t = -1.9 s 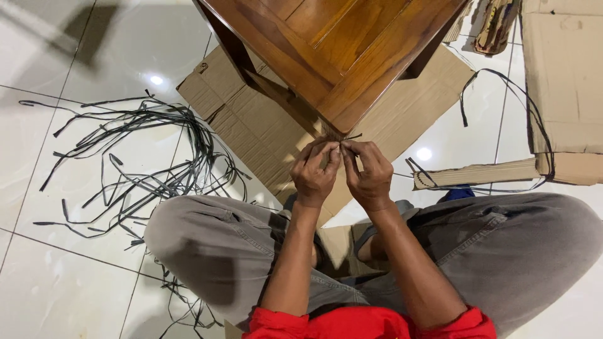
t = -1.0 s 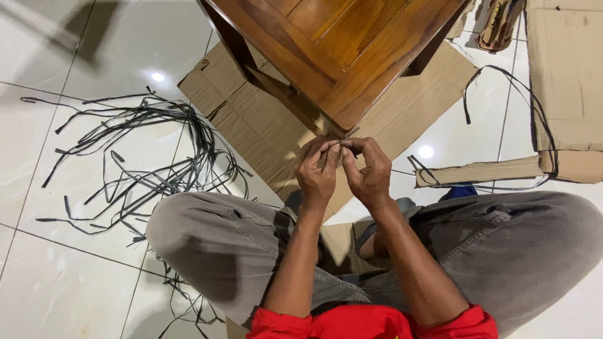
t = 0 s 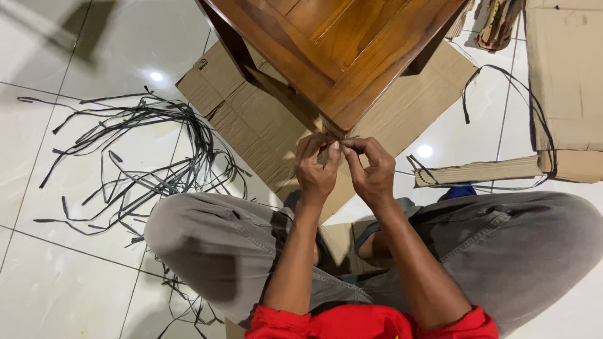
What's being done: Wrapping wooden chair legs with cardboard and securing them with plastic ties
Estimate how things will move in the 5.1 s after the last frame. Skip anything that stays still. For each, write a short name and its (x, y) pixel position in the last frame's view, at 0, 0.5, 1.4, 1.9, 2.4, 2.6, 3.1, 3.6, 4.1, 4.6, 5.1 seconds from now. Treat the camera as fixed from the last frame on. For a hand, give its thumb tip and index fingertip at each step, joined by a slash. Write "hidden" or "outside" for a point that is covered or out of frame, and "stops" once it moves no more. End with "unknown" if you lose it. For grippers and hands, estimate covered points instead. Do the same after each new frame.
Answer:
left hand: (338, 142)/(333, 140) (332, 141)/(328, 136) (335, 136)/(333, 136) (332, 138)/(319, 129) (346, 144)/(323, 124) (347, 149)/(320, 123) (332, 167)/(317, 155) (294, 178)/(281, 169) (269, 199)/(260, 191) (247, 204)/(233, 203) (221, 201)/(211, 206)
right hand: (345, 146)/(344, 144) (354, 148)/(357, 148) (356, 146)/(359, 150) (369, 144)/(371, 149) (390, 138)/(386, 140) (390, 139)/(386, 141) (371, 150)/(370, 151) (303, 175)/(300, 177) (267, 193)/(268, 195) (261, 198)/(262, 197) (262, 196)/(263, 197)

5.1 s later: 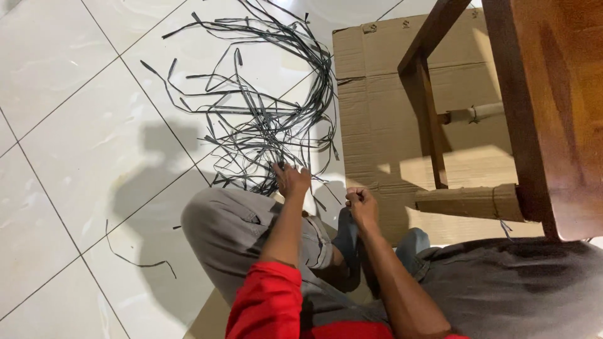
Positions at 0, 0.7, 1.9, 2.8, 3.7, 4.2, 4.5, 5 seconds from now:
black plastic tie: hidden (281, 157) (382, 177) (447, 225) (486, 220) (441, 189) (439, 194) (443, 211)
left hand: (305, 169)/(290, 165) (287, 158)/(284, 155) (385, 172)/(381, 172) (442, 216)/(438, 217) (460, 176)/(462, 164) (435, 187)/(439, 181) (433, 192)/(431, 193) (434, 195)/(433, 196)
right hand: (349, 194)/(348, 194) (349, 191)/(349, 191) (394, 193)/(384, 203) (454, 240)/(454, 229) (498, 207)/(492, 206) (477, 209)/(476, 210) (480, 213)/(477, 213) (464, 227)/(460, 224)

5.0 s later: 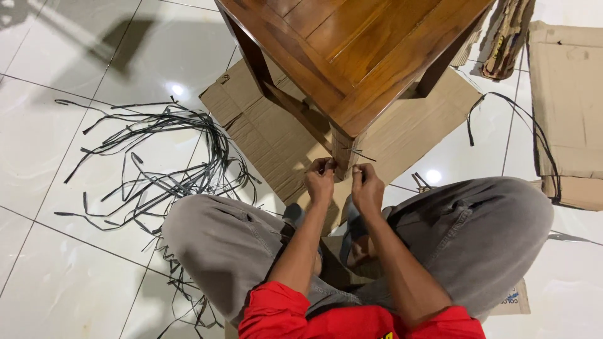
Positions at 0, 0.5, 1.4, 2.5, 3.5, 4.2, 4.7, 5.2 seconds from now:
left hand: (330, 161)/(332, 162) (338, 169)/(337, 173) (341, 177)/(338, 174) (340, 178)/(342, 177) (338, 163)/(338, 171) (339, 160)/(334, 164) (350, 178)/(349, 170) (342, 174)/(344, 173)
right hand: (357, 170)/(356, 169) (346, 176)/(349, 178) (344, 170)/(347, 172) (351, 176)/(348, 172) (349, 173)/(347, 172) (351, 172)/(354, 169) (350, 173)/(352, 173) (358, 170)/(356, 166)

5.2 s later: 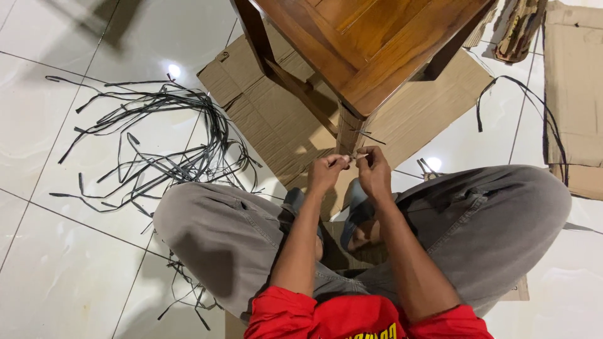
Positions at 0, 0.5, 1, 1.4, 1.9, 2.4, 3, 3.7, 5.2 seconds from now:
left hand: (344, 162)/(346, 160) (333, 150)/(338, 159) (337, 146)/(334, 158) (335, 146)/(333, 146) (343, 149)/(347, 156) (352, 159)/(354, 160) (353, 168)/(352, 164) (340, 163)/(341, 156) (339, 153)/(343, 154)

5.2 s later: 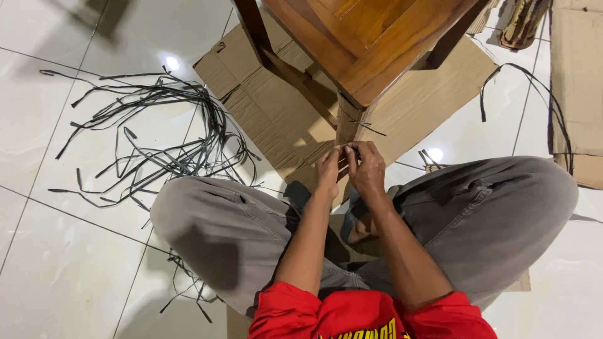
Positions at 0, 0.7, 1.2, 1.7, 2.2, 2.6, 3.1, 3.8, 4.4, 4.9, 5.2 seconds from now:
left hand: (337, 147)/(342, 148) (340, 145)/(342, 154) (342, 142)/(329, 147) (341, 144)/(335, 149) (345, 151)/(346, 148) (342, 150)/(345, 147) (333, 138)/(336, 142) (323, 142)/(324, 139) (320, 158)/(323, 158) (296, 180)/(298, 177) (275, 191)/(276, 188)
right hand: (349, 148)/(349, 147) (348, 151)/(348, 150) (350, 151)/(352, 146) (352, 152)/(347, 149) (350, 152)/(350, 150) (348, 152)/(352, 152) (363, 147)/(364, 144) (394, 145)/(396, 147) (349, 160)/(350, 161) (306, 178)/(306, 179) (285, 186)/(285, 187)

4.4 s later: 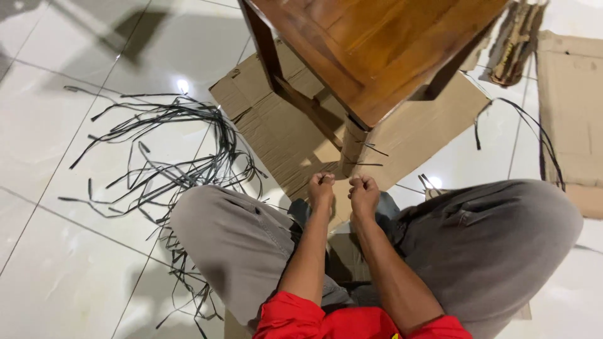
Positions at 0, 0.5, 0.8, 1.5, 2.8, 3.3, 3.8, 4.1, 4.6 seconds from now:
black plastic tie: hidden hidden hidden hidden (259, 183) (305, 192) (342, 182) (352, 171) hidden
left hand: (326, 176)/(329, 177) (301, 196)/(303, 193) (280, 206)/(281, 203) (232, 209)/(224, 207) (259, 187)/(255, 181) (311, 207)/(309, 201) (322, 181)/(323, 184) (334, 167)/(333, 157) (336, 170)/(338, 159)
right hand: (354, 179)/(355, 180) (312, 194)/(312, 196) (290, 201)/(290, 203) (287, 214)/(289, 215) (283, 188)/(280, 188) (314, 186)/(311, 189) (373, 185)/(368, 185) (382, 152)/(382, 151) (369, 150)/(367, 149)

